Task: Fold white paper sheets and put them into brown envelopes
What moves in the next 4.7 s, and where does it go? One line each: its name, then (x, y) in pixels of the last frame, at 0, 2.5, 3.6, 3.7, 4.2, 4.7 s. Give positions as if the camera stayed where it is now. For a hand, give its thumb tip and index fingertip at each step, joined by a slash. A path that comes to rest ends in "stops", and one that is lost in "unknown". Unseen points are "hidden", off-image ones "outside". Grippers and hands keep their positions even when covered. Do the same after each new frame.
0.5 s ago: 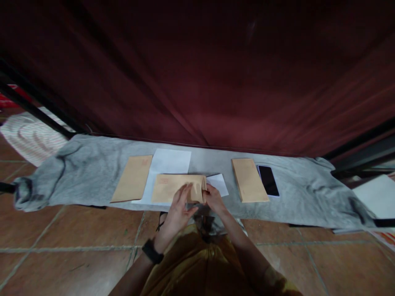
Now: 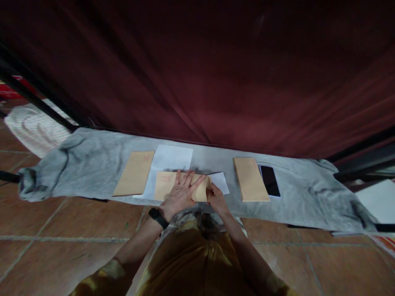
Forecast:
left hand: (197, 201)/(203, 177) (188, 201)/(199, 179) (180, 198)/(188, 173) stops

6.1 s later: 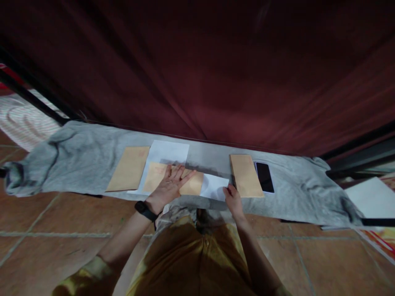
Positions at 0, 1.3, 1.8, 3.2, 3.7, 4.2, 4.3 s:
brown envelope: (175, 179) (180, 182) stops
left hand: (177, 190)/(194, 171) (181, 198)/(194, 173) (181, 198)/(194, 173) (183, 199)/(193, 177) (170, 184)/(170, 176) (170, 183)/(166, 172) (171, 182)/(162, 169)
right hand: (224, 188)/(222, 190) (221, 189)/(219, 187) (213, 188)/(211, 188) (208, 187)/(205, 188) stops

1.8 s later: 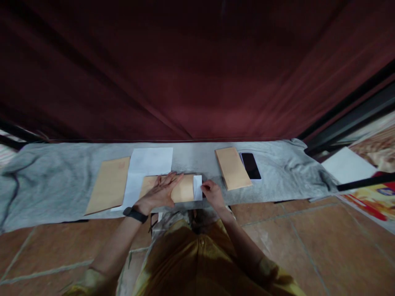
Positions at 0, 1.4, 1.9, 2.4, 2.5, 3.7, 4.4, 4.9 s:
brown envelope: (168, 188) (170, 189) (171, 189) (170, 189) (170, 188) (188, 176) (187, 175) (187, 173)
left hand: (171, 204)/(181, 176) (174, 205)/(181, 180) (158, 192)/(156, 184) (158, 191)/(152, 181) (158, 190)/(146, 179) (189, 198)/(183, 185) (185, 198)/(182, 186) (185, 199)/(186, 191)
right hand: (203, 187)/(201, 188) (197, 187)/(195, 188) (196, 187)/(197, 186) (196, 188)/(195, 188) (198, 188)/(195, 188) (198, 194)/(198, 196) (201, 197)/(196, 192) (200, 192)/(197, 192)

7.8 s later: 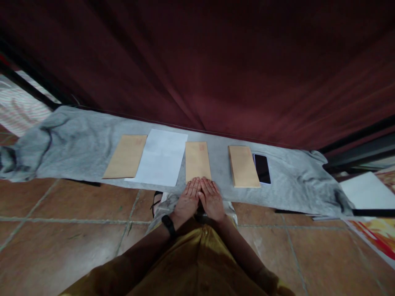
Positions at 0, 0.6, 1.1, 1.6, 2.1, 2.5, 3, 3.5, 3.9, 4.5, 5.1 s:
brown envelope: (197, 162) (198, 162) (198, 161) (202, 156) (205, 160) (202, 163) stops
left hand: (195, 197)/(201, 182) (193, 197)/(192, 183) (192, 180)/(190, 172) (203, 175)/(200, 170) (207, 180)/(204, 181) (199, 177)/(194, 177) (192, 178)/(190, 171) (206, 190)/(207, 178) (199, 196)/(197, 180) (200, 184)/(206, 177) (205, 181)/(209, 173)
right hand: (200, 193)/(200, 181) (204, 193)/(204, 181) (204, 191)/(204, 180) (210, 181)/(205, 173) (212, 179)/(210, 183) (209, 185)/(203, 185) (200, 192)/(201, 180) (206, 192)/(205, 180) (209, 191)/(209, 179) (214, 189)/(211, 178) (217, 178)/(214, 175)

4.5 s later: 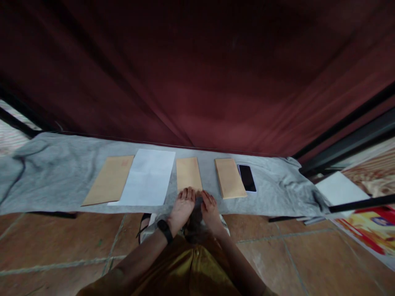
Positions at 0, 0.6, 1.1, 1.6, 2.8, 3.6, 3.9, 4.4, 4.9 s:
brown envelope: (188, 177) (188, 177) (191, 165) (191, 178) (190, 179) (204, 174) (195, 178) (197, 180) (223, 180)
left hand: (189, 200)/(195, 192) (194, 196)/(198, 188) (181, 173)/(185, 173) (188, 191)/(184, 193) (188, 191)/(185, 195) (185, 189)/(188, 190) (189, 189)/(187, 187) (188, 188)/(188, 181) (200, 206)/(207, 190)
right hand: (204, 204)/(200, 193) (205, 192)/(203, 188) (203, 191)/(199, 188) unknown

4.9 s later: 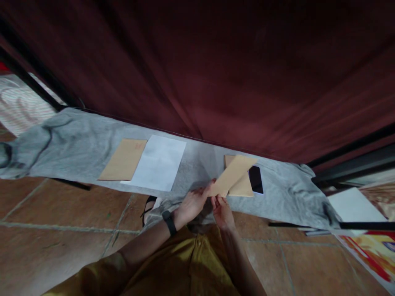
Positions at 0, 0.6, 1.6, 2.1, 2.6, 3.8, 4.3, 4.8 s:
brown envelope: (232, 176) (248, 198) (245, 170) (251, 174) (248, 174) (232, 172) stops
white paper sheet: (159, 162) (159, 162) (159, 162) (159, 162) (159, 162) (159, 162) (157, 162) (190, 179)
left hand: (205, 198)/(214, 184) (206, 203)/(225, 195) (227, 187)/(221, 174) (234, 190)/(230, 176) (230, 192)/(230, 177) (175, 190)/(167, 179) (170, 193)/(167, 180) (164, 179)/(161, 173)
right hand: (219, 196)/(219, 196) (221, 198)/(221, 197) (245, 190)/(245, 191) (254, 192)/(255, 194) (252, 193)/(255, 195) (202, 182)/(202, 180) (171, 170)/(173, 172) (209, 181)/(212, 183)

